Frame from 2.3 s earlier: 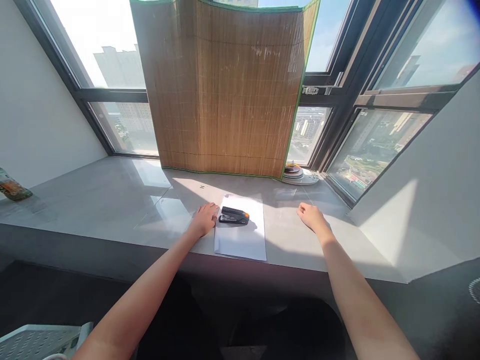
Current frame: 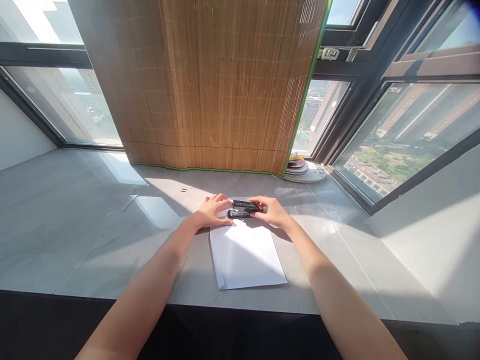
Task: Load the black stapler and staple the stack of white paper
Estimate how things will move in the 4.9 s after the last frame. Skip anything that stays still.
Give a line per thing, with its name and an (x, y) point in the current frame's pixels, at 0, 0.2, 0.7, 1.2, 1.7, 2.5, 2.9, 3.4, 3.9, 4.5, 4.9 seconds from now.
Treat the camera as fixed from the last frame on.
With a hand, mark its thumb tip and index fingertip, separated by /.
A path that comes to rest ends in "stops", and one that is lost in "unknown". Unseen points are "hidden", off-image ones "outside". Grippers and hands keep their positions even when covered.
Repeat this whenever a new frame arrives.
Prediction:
black stapler with orange button: (246, 209) (245, 209) (245, 208) (246, 208) (244, 208) (252, 195) (238, 201) (236, 200) (250, 193) (242, 204) (243, 206)
left hand: (233, 222)/(233, 208) (235, 222)/(232, 206) (235, 222)/(232, 207) (235, 222)/(232, 207) (235, 222)/(231, 206) (226, 192)/(226, 187) (212, 184)/(234, 185) (212, 182)/(232, 184) (204, 183)/(207, 192) (225, 191)/(227, 188) (241, 209)/(237, 197)
right hand: (254, 212)/(249, 204) (259, 206)/(251, 202) (257, 208)/(248, 197) (257, 206)/(249, 193) (259, 203)/(255, 190) (254, 202)/(253, 194) (251, 207)/(241, 203) (246, 209)/(236, 208) (248, 202)/(251, 193) (239, 209)/(241, 199) (240, 211)/(234, 207)

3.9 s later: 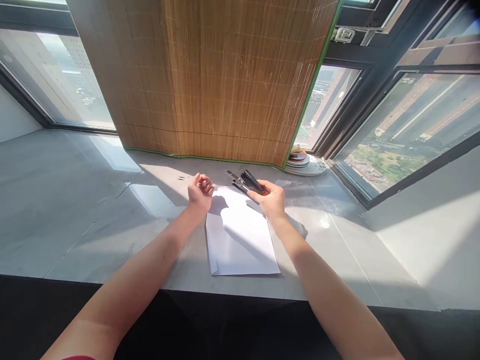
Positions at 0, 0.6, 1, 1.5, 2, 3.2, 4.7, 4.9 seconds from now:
black stapler with orange button: (249, 184) (240, 195) (242, 196) (239, 198) (239, 198) (237, 197) (251, 191) (252, 192)
small staple strips: hidden hidden hidden (270, 179) (292, 187) stops
left hand: (202, 171)/(205, 180) (224, 180)/(227, 177) (241, 198)/(237, 186) (205, 172)/(205, 175) (183, 182)/(189, 182) (220, 177)/(224, 180) (229, 192)/(229, 190) (229, 193)/(229, 190)
right hand: (248, 192)/(251, 184) (238, 200)/(240, 189) (239, 201)/(234, 196) (271, 181)/(268, 180) (291, 192)/(290, 188) (239, 202)/(233, 189) (255, 197)/(251, 184) (256, 197)/(252, 184)

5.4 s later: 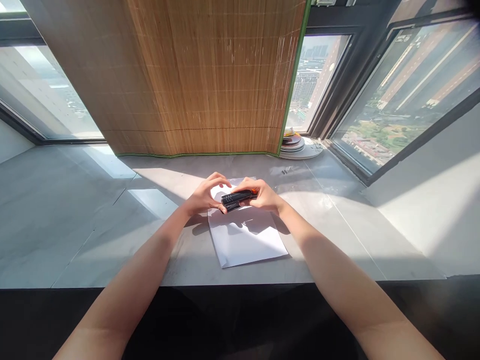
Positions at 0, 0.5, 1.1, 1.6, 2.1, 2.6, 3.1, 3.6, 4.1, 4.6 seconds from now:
black stapler with orange button: (238, 199) (273, 167) (266, 177) (260, 177) (258, 178) (255, 179) (260, 176) (272, 168) (227, 192) (286, 196)
left hand: (231, 213)/(230, 190) (217, 186)/(217, 185) (216, 180)/(215, 181) (218, 182)/(218, 185) (218, 182)/(219, 185) (218, 182)/(219, 185) (217, 183)/(218, 185) (215, 187)/(218, 186) (207, 178)/(210, 179) (197, 166)/(190, 180)
right hand: (240, 204)/(231, 192) (272, 170)/(273, 161) (267, 179)/(262, 171) (258, 175)/(252, 172) (255, 176)/(249, 174) (254, 178)/(248, 177) (262, 180)/(254, 169) (270, 172)/(272, 167) (226, 198)/(227, 193) (261, 168)/(268, 179)

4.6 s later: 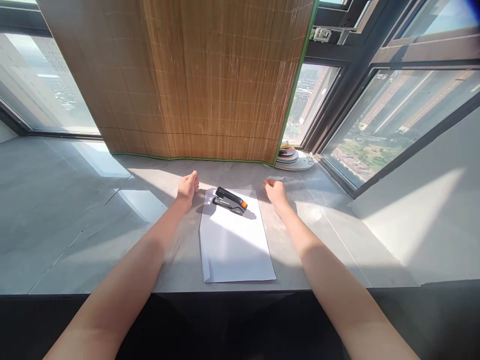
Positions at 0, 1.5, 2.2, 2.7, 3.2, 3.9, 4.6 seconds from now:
black stapler with orange button: (230, 201) (230, 201) (230, 201) (230, 201) (195, 199) (153, 205) (161, 206)
stack of white paper: (235, 237) (297, 239) (291, 240) (291, 240) (190, 235) (164, 240) (166, 238)
left hand: (199, 170)/(190, 184) (195, 172)/(185, 183) (195, 172)/(185, 183) (194, 172)/(184, 183) (143, 194)/(142, 195) (146, 210)/(149, 201) (154, 221)/(148, 201)
right hand: (260, 177)/(266, 188) (307, 176)/(307, 187) (300, 181)/(298, 186) (274, 187)/(268, 180) (209, 185)/(203, 179) (167, 196)/(168, 192) (179, 196)/(170, 197)

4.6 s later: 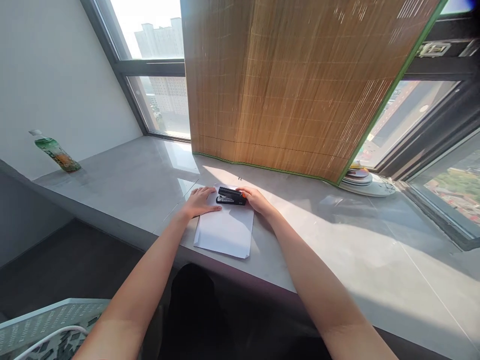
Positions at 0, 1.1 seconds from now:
black stapler with orange button: (231, 197) (205, 191)
left hand: (220, 208)/(217, 192) (187, 176)/(199, 181)
right hand: (243, 192)/(235, 192) (219, 200)/(211, 196)

